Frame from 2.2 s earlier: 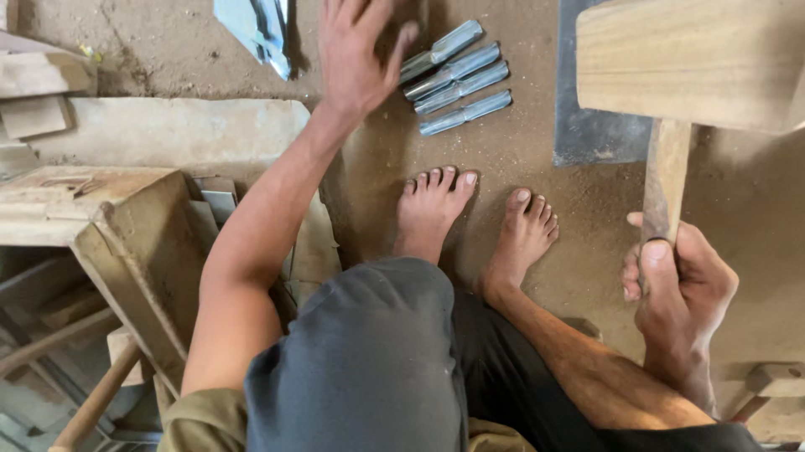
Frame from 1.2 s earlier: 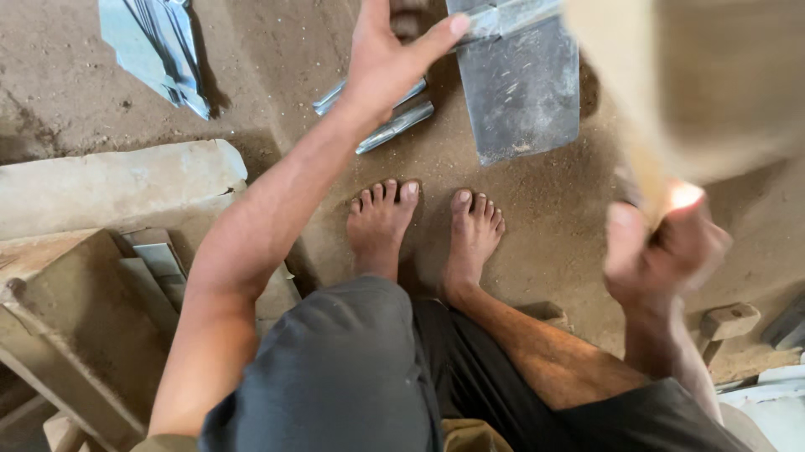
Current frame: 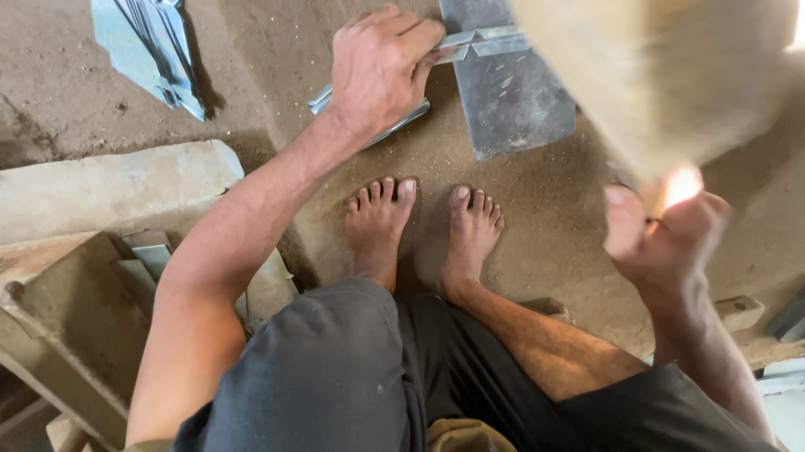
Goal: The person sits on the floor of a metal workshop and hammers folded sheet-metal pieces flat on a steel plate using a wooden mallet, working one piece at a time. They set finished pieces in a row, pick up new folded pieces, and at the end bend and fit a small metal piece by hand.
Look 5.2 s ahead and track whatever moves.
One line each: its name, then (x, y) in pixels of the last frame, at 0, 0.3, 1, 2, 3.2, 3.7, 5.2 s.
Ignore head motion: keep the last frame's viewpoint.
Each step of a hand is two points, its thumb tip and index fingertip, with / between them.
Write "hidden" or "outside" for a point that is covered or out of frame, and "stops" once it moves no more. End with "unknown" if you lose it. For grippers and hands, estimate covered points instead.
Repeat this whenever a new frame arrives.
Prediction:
large wooden mallet: (660, 94) (592, 72) (673, 92) (580, 63) (640, 102) (598, 59) (642, 70)
folded sheet-metal piece: (473, 44) (459, 40) (453, 27) (448, 54) (461, 52) (461, 48) (457, 61)
left hand: (434, 52)/(430, 43) (422, 49)/(414, 43) (419, 41)/(408, 36) (429, 61)/(418, 99) (441, 53)/(428, 90) (433, 50)/(415, 55) (428, 51)/(454, 12)
right hand: (605, 179)/(631, 157) (611, 177)/(618, 150) (610, 165)/(618, 148) (602, 173)/(612, 162) (588, 177)/(607, 166) (612, 179)/(626, 157) (633, 197)/(617, 198)

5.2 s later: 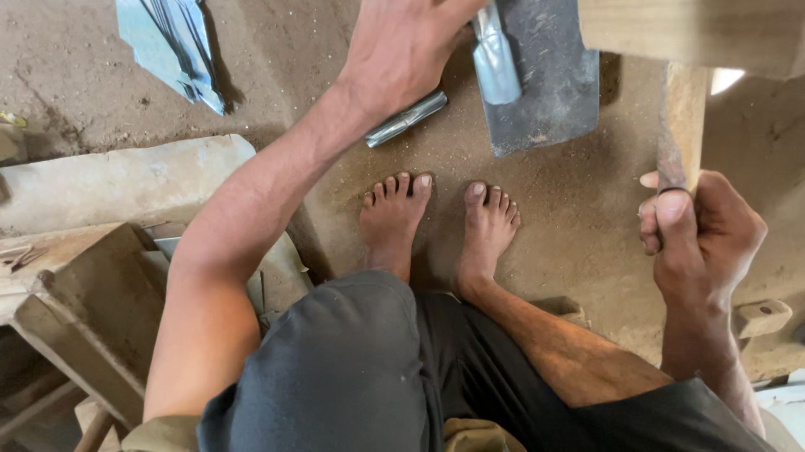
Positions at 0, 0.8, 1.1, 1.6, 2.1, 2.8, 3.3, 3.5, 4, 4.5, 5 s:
large wooden mallet: (689, 50) (655, 36) (714, 53) (683, 39) (706, 83) (702, 70) (597, 40) (692, 67) (575, 43) (615, 35) (661, 59)
folded sheet-metal piece: (488, 44) (476, 21) (502, 3) (481, 7) (485, 33) (488, 38) (487, 36) (491, 34) (492, 31) (492, 18) (488, 18)
left hand: (458, 34)/outside (435, 49)/(446, 33) (452, 33)/(464, 17) (450, 36)/(443, 18) (467, 50)/(444, 46) (468, 51)/(448, 50) (467, 50)/(445, 49) (472, 47)/(449, 46) (453, 57)/(449, 47) (448, 44)/(444, 38) (443, 44)/(443, 36)
right hand: (674, 186)/(655, 187) (645, 164)/(652, 148) (660, 164)/(665, 148) (653, 158)/(655, 147) (657, 167)/(689, 172) (654, 161)/(658, 155) (619, 165)/(630, 161) (636, 166)/(645, 157) (624, 185)/(642, 159) (633, 170)/(643, 157) (637, 160)/(643, 145)

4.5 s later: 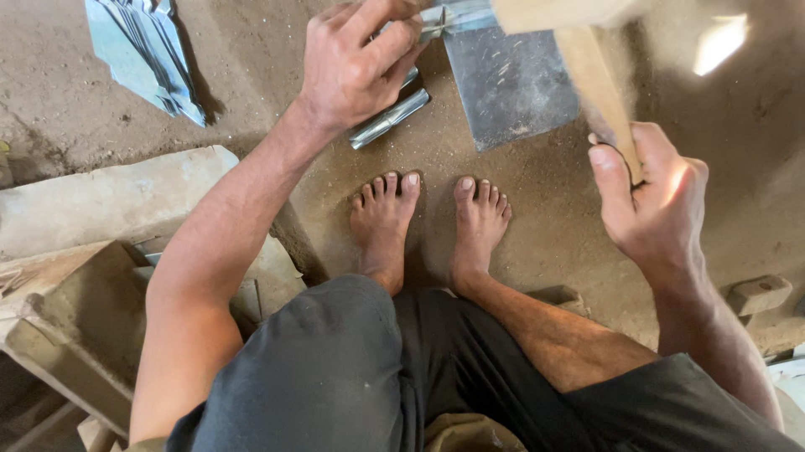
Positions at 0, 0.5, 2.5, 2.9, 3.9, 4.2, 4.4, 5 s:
large wooden mallet: (576, 25) (619, 48) (638, 30) (540, 29) (642, 39) (560, 43) (634, 69) (581, 47)
folded sheet-metal piece: (444, 19) (439, 19) (297, 74) stops
folded sheet-metal piece: hidden hidden outside outside (455, 27) (451, 28) (446, 26) (451, 10)
left hand: (413, 45)/(406, 40) (407, 45)/(405, 38) outside (434, 2)/(422, 0) (428, 35)/(419, 31) (427, 33)/(416, 31) (428, 26)/(415, 26) (436, 13)/(415, 18)
right hand: (604, 159)/(614, 145) (603, 149)/(610, 134) (617, 191)/(595, 192) (575, 147)/(590, 133) (630, 169)/(637, 162) (597, 158)/(615, 141) (592, 165)/(618, 133) (597, 151)/(613, 137)

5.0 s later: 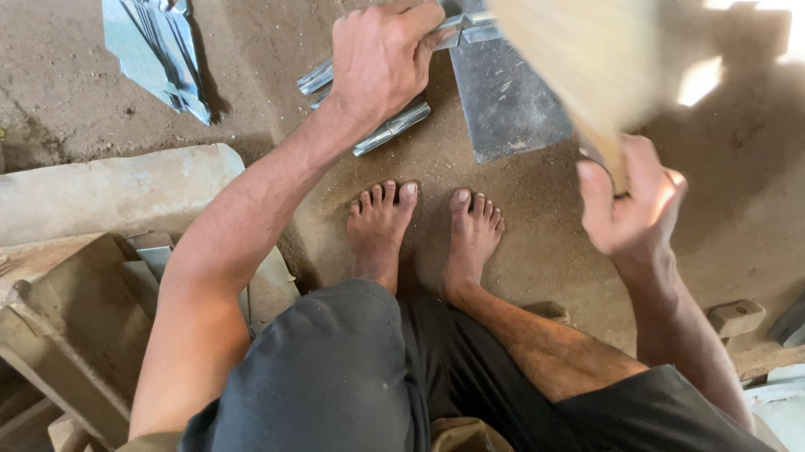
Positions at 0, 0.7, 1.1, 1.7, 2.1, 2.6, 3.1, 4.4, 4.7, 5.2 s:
large wooden mallet: (581, 69) (687, 66) (668, 90) (539, 58) (684, 72) (613, 60) (601, 36) (686, 61) (688, 68) (687, 55)
folded sheet-metal piece: (462, 29) (450, 33) (455, 49) (460, 50) (451, 61) (459, 55) (459, 44) (461, 44) (479, 66) (461, 44)
left hand: (448, 30)/(428, 34) (444, 33)/(430, 62) (443, 47)/(430, 84) (451, 43)/(436, 80) (439, 58)/(424, 92) (452, 48)/(436, 79) (449, 43)/(420, 47) (452, 62)/(424, 69) (434, 68)/(454, 31) (433, 65)/(440, 37)
right hand: (594, 166)/(609, 154) (628, 172)/(626, 161) (617, 169)/(628, 159) (590, 174)/(603, 169) (618, 165)/(619, 168) (614, 177)/(622, 178) (616, 160)/(626, 144) (661, 174)/(645, 185) (664, 186)/(644, 193) (674, 174)/(650, 181)

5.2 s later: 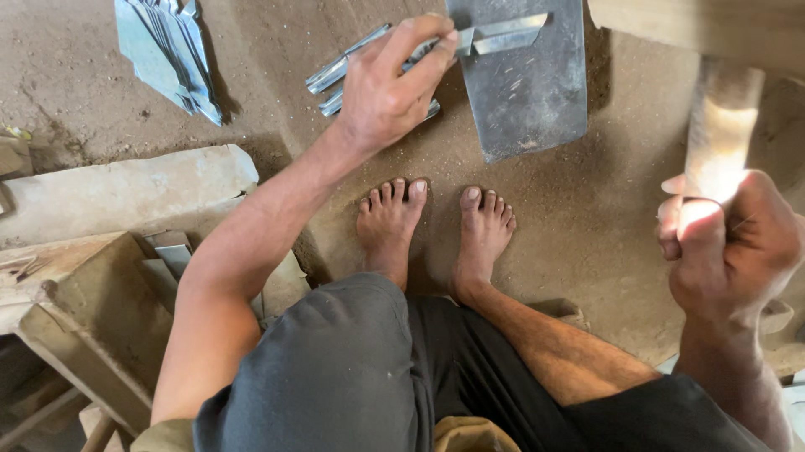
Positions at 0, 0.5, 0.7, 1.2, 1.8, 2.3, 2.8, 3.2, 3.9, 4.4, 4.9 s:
large wooden mallet: (717, 50) (585, 49) (601, 56) (596, 72) (574, 64) (670, 82) (668, 77) (610, 40) (616, 34) outside (633, 12)
folded sheet-metal piece: (473, 41) (450, 34) (452, 30) (445, 29) (462, 37) (453, 52) (461, 50) (465, 44) (475, 39) (479, 10) (467, 8)
left hand: (445, 63)/(451, 35) (419, 52)/(429, 29) (423, 54)/(430, 30) (411, 52)/(424, 31) (451, 48)/(438, 51) (437, 66)/(427, 64) (446, 62)/(434, 61) (448, 58)/(437, 57) (447, 62)/(450, 38) (444, 26)/(453, 5) (449, 22)/outside
right hand: (699, 177)/(673, 183) (613, 164)/(632, 158) (621, 161)/(637, 151) (602, 161)/(621, 148) (598, 174)/(603, 169) (619, 167)/(637, 167) (610, 171)/(626, 169) (615, 166)/(627, 166) (621, 168)/(635, 160) (634, 155)/(656, 153) (604, 189)/(592, 185)

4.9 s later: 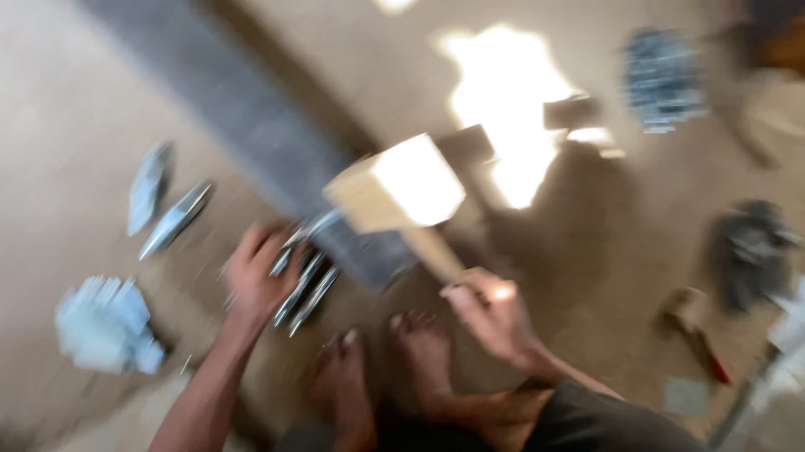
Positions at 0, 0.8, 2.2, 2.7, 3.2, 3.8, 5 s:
large wooden mallet: (402, 195) (362, 184) (434, 204) stops
folded sheet-metal piece: (306, 234) (304, 233) (234, 263) (234, 263) hidden hidden hidden
folded sheet-metal piece: (176, 220) (176, 220) (176, 220) (184, 211) (265, 176) (320, 195) (343, 207)
left hand: (302, 243)/(295, 229) (299, 250)/(289, 239) (203, 249)/(174, 229) (257, 218)/(245, 199) (377, 246)/(377, 233) (326, 210)/(306, 161) (338, 220)/(351, 215)
right hand: (457, 291)/(451, 292) (431, 264)/(438, 257) (474, 257)/(486, 247) stops

